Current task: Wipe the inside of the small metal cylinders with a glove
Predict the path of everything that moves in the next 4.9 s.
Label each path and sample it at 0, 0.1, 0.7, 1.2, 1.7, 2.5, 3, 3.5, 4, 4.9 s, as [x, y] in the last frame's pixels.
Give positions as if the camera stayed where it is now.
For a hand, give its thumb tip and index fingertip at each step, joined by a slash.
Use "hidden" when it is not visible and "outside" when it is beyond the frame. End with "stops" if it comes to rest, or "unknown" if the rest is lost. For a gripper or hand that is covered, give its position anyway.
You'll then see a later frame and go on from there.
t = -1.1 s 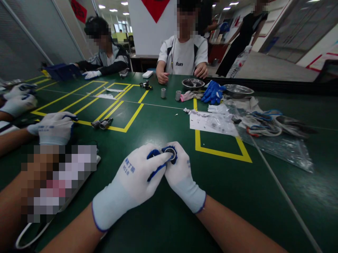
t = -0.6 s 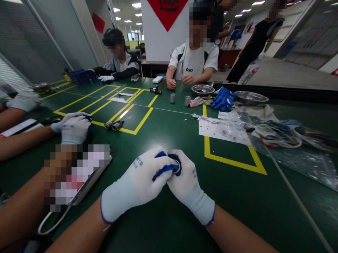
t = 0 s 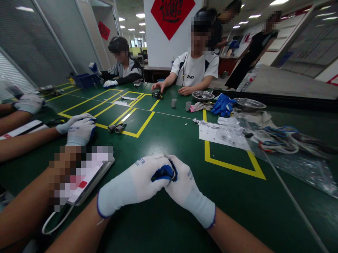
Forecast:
small metal cylinder: [172, 171] [172, 170] [173, 169] [178, 165] [177, 168] [177, 170] [176, 170] [175, 172] stops
left hand: [166, 180]/[171, 178] [167, 178]/[171, 177] [169, 171]/[170, 170] [172, 172]/[182, 168] [176, 178]/[180, 177] [172, 178]/[181, 174] [174, 179]/[180, 177] [171, 178]/[177, 178] [171, 181]/[176, 181] [165, 176]/[171, 173]
right hand: [159, 172]/[158, 164] [160, 172]/[159, 162] [163, 169]/[160, 158] [168, 165]/[167, 157] [166, 168]/[164, 161] [165, 172]/[164, 164] [165, 173]/[163, 164] [164, 173]/[162, 165] [165, 174]/[161, 168] [162, 174]/[163, 175]

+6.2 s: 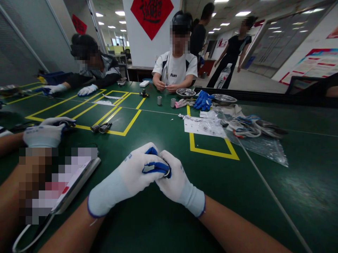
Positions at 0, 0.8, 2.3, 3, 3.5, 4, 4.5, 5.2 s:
left hand: [163, 171]/[168, 174] [163, 172]/[163, 170] [165, 174]/[163, 165] [172, 168]/[164, 158] [166, 174]/[161, 164] [169, 168]/[164, 174] [167, 171]/[168, 178] [164, 169]/[167, 174]
right hand: [151, 169]/[158, 172] [150, 170]/[155, 170] [149, 174]/[149, 169] [154, 166]/[157, 165] [150, 173]/[155, 171] [155, 168]/[159, 168] stops

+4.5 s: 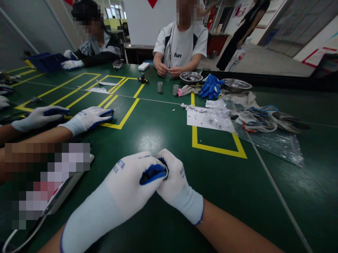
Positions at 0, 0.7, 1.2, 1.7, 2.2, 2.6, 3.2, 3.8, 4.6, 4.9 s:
left hand: [164, 174]/[165, 181] [161, 171]/[164, 175] [158, 171]/[165, 172] [157, 177]/[168, 176] [158, 176]/[165, 178] [156, 176]/[162, 179] [158, 170]/[158, 165] [154, 172]/[156, 165] [164, 175]/[164, 180] [164, 172]/[159, 176]
right hand: [152, 167]/[157, 171] [151, 169]/[156, 170] [152, 168]/[157, 169] [153, 169]/[156, 170] [152, 170]/[156, 170] [149, 172]/[155, 171] [151, 170]/[157, 169] [151, 170]/[159, 172] [148, 175]/[159, 172] [147, 175]/[155, 171]

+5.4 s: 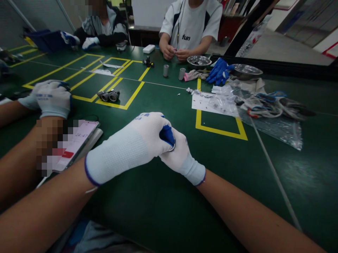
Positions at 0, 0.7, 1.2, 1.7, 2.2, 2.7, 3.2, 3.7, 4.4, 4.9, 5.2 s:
small metal cylinder: [172, 145] [170, 141] [165, 145] [168, 147] [168, 146] [166, 145] [165, 146] [167, 148] [166, 145] stops
left hand: [167, 144]/[165, 140] [166, 141]/[171, 126] [171, 149]/[190, 147] [168, 154]/[189, 145] [168, 153]/[190, 134] [160, 146]/[161, 147] [162, 148]/[166, 154] [165, 148]/[167, 150] [160, 148]/[168, 145] [160, 154]/[164, 148] [162, 151]/[164, 147]
right hand: [151, 146]/[155, 138] [154, 140]/[159, 139] [151, 143]/[155, 142] [149, 149]/[152, 146] [148, 150]/[153, 148] [150, 148]/[157, 145] [150, 148]/[157, 146] [149, 148]/[149, 141] [153, 146]/[158, 145] stops

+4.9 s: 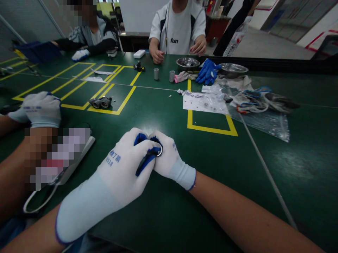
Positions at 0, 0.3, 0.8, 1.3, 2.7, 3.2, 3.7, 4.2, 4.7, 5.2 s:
small metal cylinder: [157, 148] [157, 147] [156, 148] [163, 142] [165, 140] [157, 150] [158, 153] [159, 152] [161, 149] [161, 149]
left hand: [151, 157]/[155, 151] [153, 155]/[155, 150] [149, 158]/[156, 152] [151, 133]/[152, 135] [145, 143]/[148, 140] [150, 151]/[153, 149] [157, 153]/[157, 157] [155, 153]/[158, 156] [159, 148]/[155, 155] [156, 145]/[152, 149]
right hand: [146, 149]/[148, 149] [146, 148]/[149, 148] [146, 151]/[149, 149] [145, 141]/[148, 139] [147, 140]/[151, 145] [140, 151]/[146, 150] [140, 154]/[147, 152] [142, 155]/[145, 151] [145, 153]/[152, 150] [143, 153]/[150, 150]

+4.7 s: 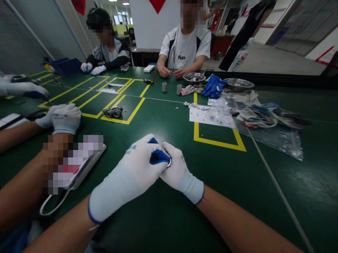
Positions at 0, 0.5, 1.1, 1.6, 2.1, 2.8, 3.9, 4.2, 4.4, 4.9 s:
left hand: [167, 159]/[163, 166] [164, 156]/[160, 160] [168, 160]/[165, 153] [171, 161]/[165, 151] [174, 161]/[165, 151] [176, 159]/[166, 149] [174, 161]/[166, 151] [175, 156]/[165, 148] [173, 150]/[169, 145] [168, 158]/[170, 155]
right hand: [152, 163]/[160, 161] [150, 163]/[158, 160] [151, 159]/[150, 151] [153, 159]/[154, 157] [154, 157]/[156, 158] [155, 155]/[158, 157] [153, 158]/[157, 159] [153, 157]/[158, 158] [153, 154]/[153, 151] [153, 158]/[163, 159]

